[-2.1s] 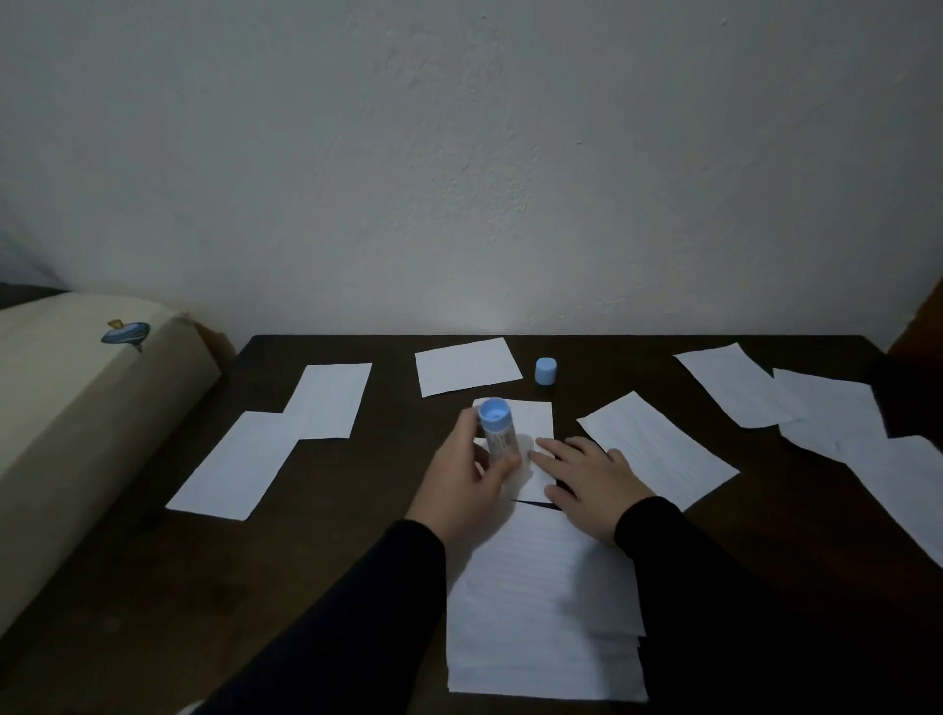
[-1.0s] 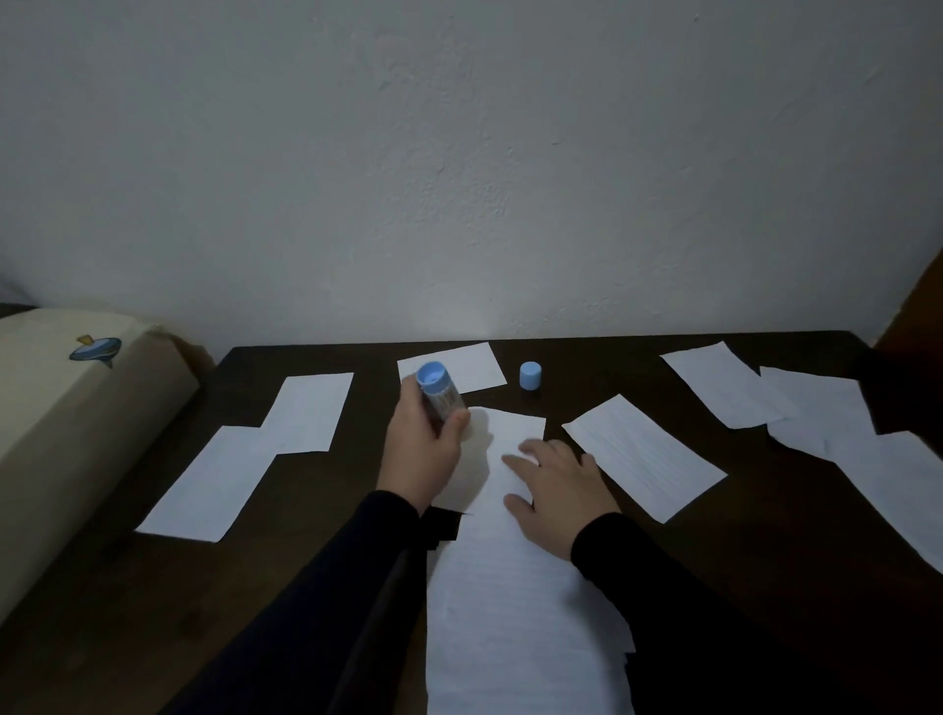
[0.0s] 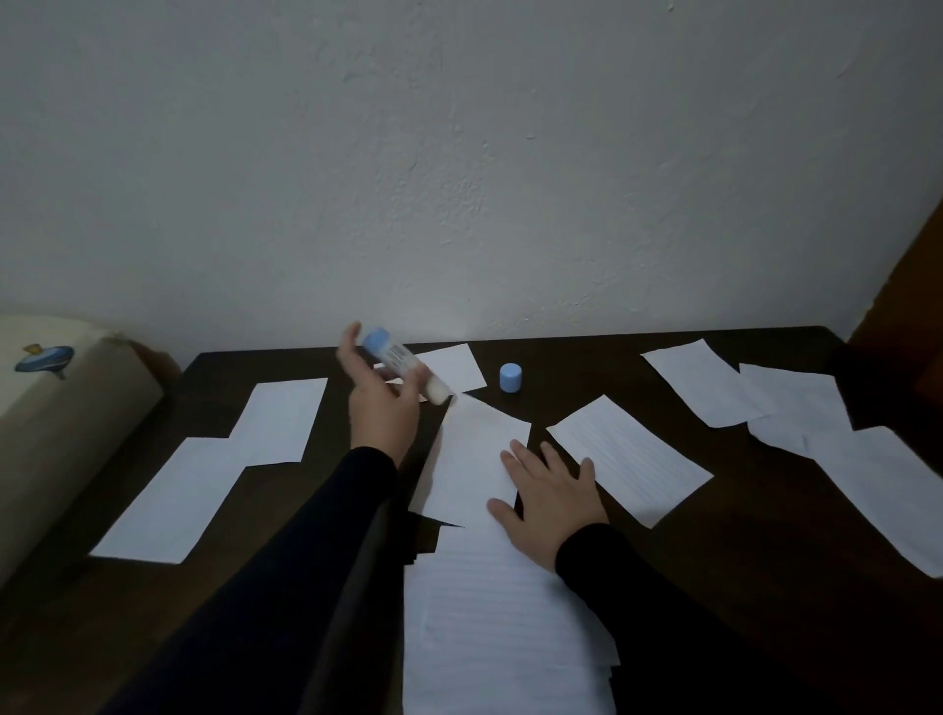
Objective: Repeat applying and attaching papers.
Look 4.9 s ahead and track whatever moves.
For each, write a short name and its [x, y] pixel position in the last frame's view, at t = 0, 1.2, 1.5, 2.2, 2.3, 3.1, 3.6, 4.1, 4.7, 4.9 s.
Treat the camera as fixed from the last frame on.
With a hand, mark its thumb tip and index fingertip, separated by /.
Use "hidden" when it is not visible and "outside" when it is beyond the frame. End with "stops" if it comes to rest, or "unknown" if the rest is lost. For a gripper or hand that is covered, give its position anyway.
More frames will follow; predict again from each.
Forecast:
glue stick: [405, 366] [355, 423] [368, 439] stops
white paper piece: [471, 460] [493, 475] [493, 475] [492, 477] [495, 464] [487, 529] [487, 529] hidden hidden hidden
lined white paper piece: [629, 458] [607, 446] [617, 449] [586, 410] [559, 403] [495, 457] [492, 470] [485, 482] [487, 457] [491, 465]
left hand: [416, 370]/[366, 323] [411, 431]/[401, 422] [476, 488]/[461, 460] [474, 493]/[464, 458] [476, 487]/[464, 458] [463, 443]/[474, 440] [446, 457]/[433, 451] [439, 475]/[438, 469] [486, 475]/[480, 440] [491, 474]/[486, 431]
right hand: [490, 494]/[503, 446] [609, 456]/[625, 429] [610, 464]/[649, 427] [608, 421]/[610, 398] [585, 416]/[579, 393] [528, 450]/[512, 429] [539, 449]/[548, 428] [536, 463]/[529, 439] [485, 478]/[478, 444] [489, 476]/[486, 437]

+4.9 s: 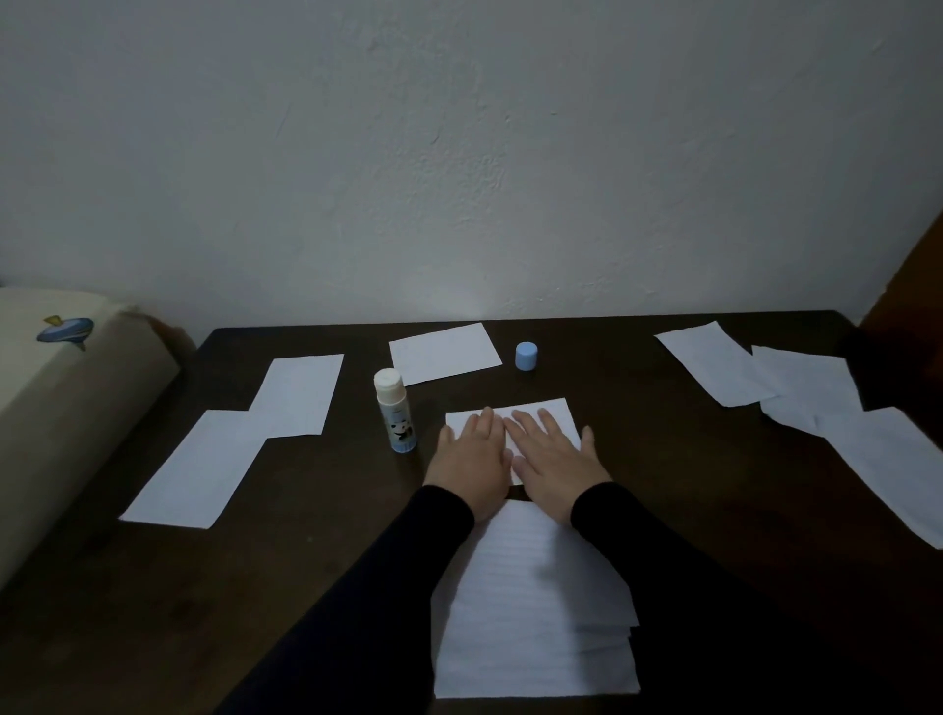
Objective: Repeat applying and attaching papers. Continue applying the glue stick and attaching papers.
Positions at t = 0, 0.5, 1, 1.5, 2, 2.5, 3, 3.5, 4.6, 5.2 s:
glue stick: [395, 411] [395, 411] [395, 411] [395, 411] [395, 411] [394, 416] [369, 398] [360, 429] [324, 408] [405, 408]
lined white paper piece: [508, 439] [508, 439] [508, 439] [508, 439] [509, 445] [501, 443] [504, 495] [516, 532] [550, 571] [550, 571]
white paper piece: [445, 354] [445, 354] [445, 354] [445, 354] [445, 354] [445, 354] [445, 354] [445, 354] [437, 381] [484, 431]
left hand: [509, 451]/[503, 409] [513, 453]/[505, 413] [492, 454]/[467, 417] [499, 445]/[496, 410] [466, 463]/[460, 459] [408, 425]/[385, 397] [387, 404]/[359, 378] [378, 438]/[355, 400] [344, 414]/[328, 386] [421, 413]/[408, 400]
right hand: [508, 452]/[504, 415] [517, 453]/[508, 415] [526, 451]/[541, 413] [513, 450]/[509, 414] [510, 448]/[540, 402] [517, 441]/[540, 389] [541, 479]/[540, 432] [550, 521]/[550, 469] [417, 432]/[437, 395] [488, 473]/[491, 433]

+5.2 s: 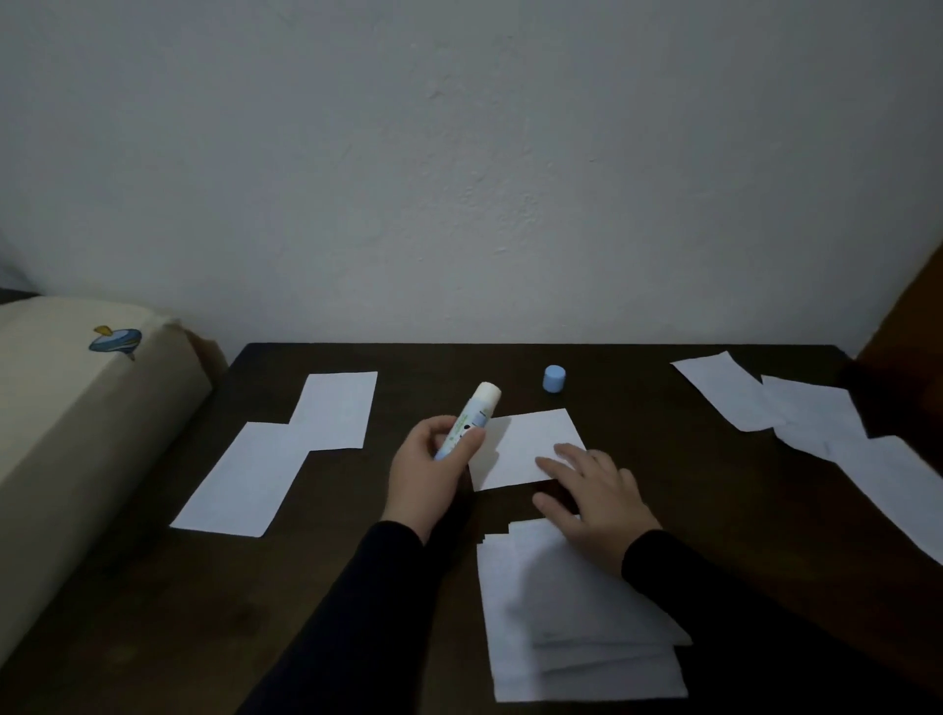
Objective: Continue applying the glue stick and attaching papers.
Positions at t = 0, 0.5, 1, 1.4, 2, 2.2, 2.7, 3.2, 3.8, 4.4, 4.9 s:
glue stick: [467, 423] [496, 438] [560, 454] [487, 432] [425, 390] [411, 385] [535, 431] [539, 451] [453, 404] [513, 427] [559, 450]
white paper piece: [526, 448] [531, 466] [504, 450] [521, 461] [521, 449] [531, 444] [546, 452] [545, 445] [532, 442] [542, 458] [498, 461]
left hand: [479, 428]/[462, 415] [485, 419]/[503, 437] [562, 479]/[574, 448] [492, 456]/[494, 420] [442, 400]/[415, 375] [432, 391]/[402, 370] [553, 453]/[541, 423] [544, 475]/[548, 443] [472, 418]/[452, 386] [531, 447]/[517, 415] [570, 473]/[570, 446]
right hand: [534, 488]/[532, 450] [554, 481]/[546, 453] [556, 492]/[555, 452] [558, 497]/[555, 453] [547, 494]/[554, 456] [528, 493]/[550, 470] [562, 487]/[554, 446] [560, 491]/[553, 456] [532, 489]/[547, 460] [559, 483]/[569, 465] [572, 485]/[551, 452]

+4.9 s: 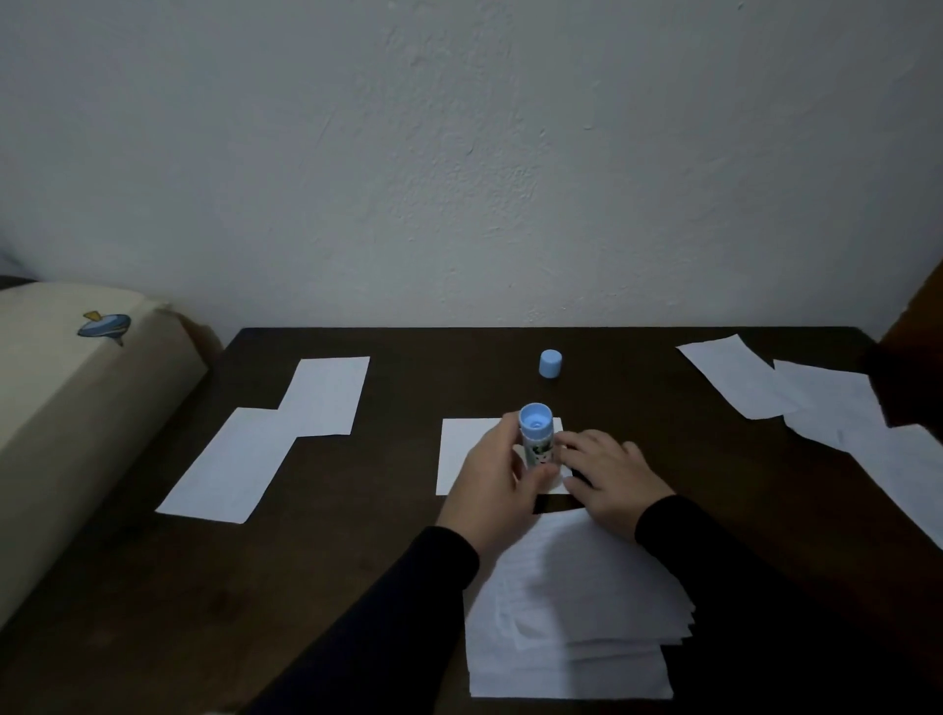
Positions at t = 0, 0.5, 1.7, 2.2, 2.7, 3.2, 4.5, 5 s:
glue stick: [538, 438] [494, 441] [431, 389] [446, 395] [501, 422] [547, 459] [439, 416] [443, 419]
white paper piece: [483, 448] [519, 456] [497, 455] [532, 442] [533, 456] [514, 437] [547, 443] [555, 444]
left hand: [553, 462]/[551, 434] [508, 463]/[506, 428] [453, 411]/[430, 377] [460, 417]/[441, 384] [524, 446]/[509, 413] [558, 488]/[559, 456] [454, 418]/[443, 417] [501, 457]/[490, 449]
right hand: [559, 473]/[540, 439] [563, 475]/[538, 442] [512, 440]/[508, 405] [564, 427]/[575, 448] [552, 443]/[573, 453] [561, 486]/[547, 452] [549, 472]/[553, 432] [578, 427]/[591, 400]

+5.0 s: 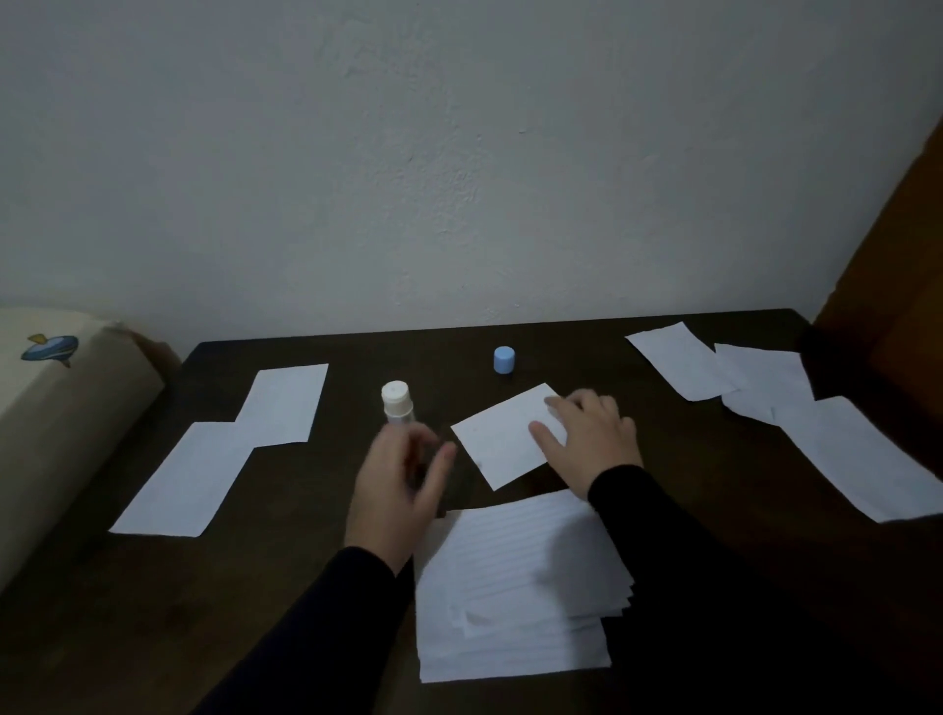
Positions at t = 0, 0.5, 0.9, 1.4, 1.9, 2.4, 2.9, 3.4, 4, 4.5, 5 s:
white paper piece: [513, 436] [534, 435] [538, 441] [538, 444] [541, 444] [471, 426] hidden hidden hidden hidden hidden
lined white paper piece: [685, 361] [685, 361] [624, 401] [619, 398] [635, 329] [540, 435] [530, 440] [525, 441] stops
left hand: [454, 451]/[442, 443] [510, 459]/[495, 422] [506, 460]/[507, 428] [498, 460]/[507, 428] [503, 462]/[510, 432] [494, 444]/[489, 459] [487, 450]/[495, 445] [517, 428]/[517, 408] [508, 459]/[480, 425] [527, 437]/[501, 405] [500, 460]/[468, 427]
right hand: [532, 418]/[547, 392] [639, 412]/[658, 383] [653, 409]/[666, 381] [649, 417]/[661, 396] [691, 344]/[690, 336] [580, 414]/[572, 382] [577, 421]/[572, 396] [530, 435]/[517, 414] [539, 438]/[540, 404] [532, 431]/[530, 399] [544, 449]/[572, 409]

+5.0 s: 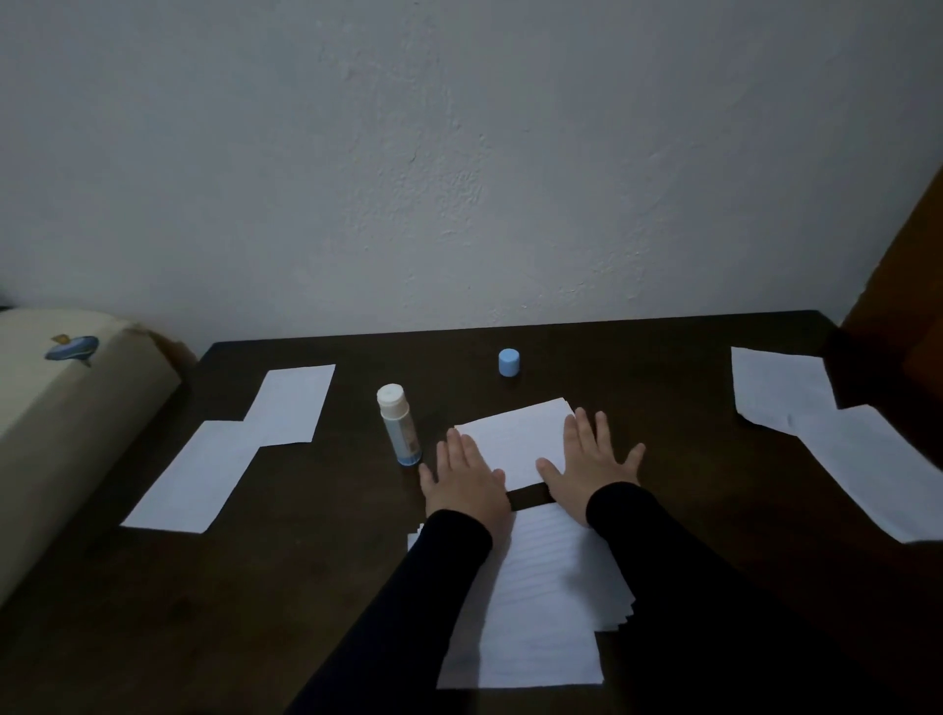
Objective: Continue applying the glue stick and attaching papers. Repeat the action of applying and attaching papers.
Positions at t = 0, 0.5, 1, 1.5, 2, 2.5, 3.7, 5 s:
glue stick: [399, 425] [399, 425] [397, 426] [385, 425] [379, 424] [345, 463] [90, 497] [206, 424]
lined white paper piece: [517, 444] [511, 447] [507, 451] [504, 449] [487, 445] [483, 546] [367, 575] [367, 575]
white paper piece: [193, 476] [193, 476] [193, 476] [193, 476] [193, 476] [193, 476] [193, 476] [375, 428]
left hand: [494, 465]/[462, 431] [424, 466]/[423, 469] [417, 439]/[392, 406] [400, 434]/[377, 406] [393, 428]/[369, 403] [359, 473]/[338, 432] [113, 497]/[90, 480] [224, 422]/[206, 401]
right hand: [539, 454]/[569, 413] [522, 439]/[551, 399] [516, 453]/[543, 396] [512, 444]/[541, 393] [516, 422]/[521, 387] [515, 518]/[530, 465] [213, 484]/[234, 454] [399, 421]/[416, 374]

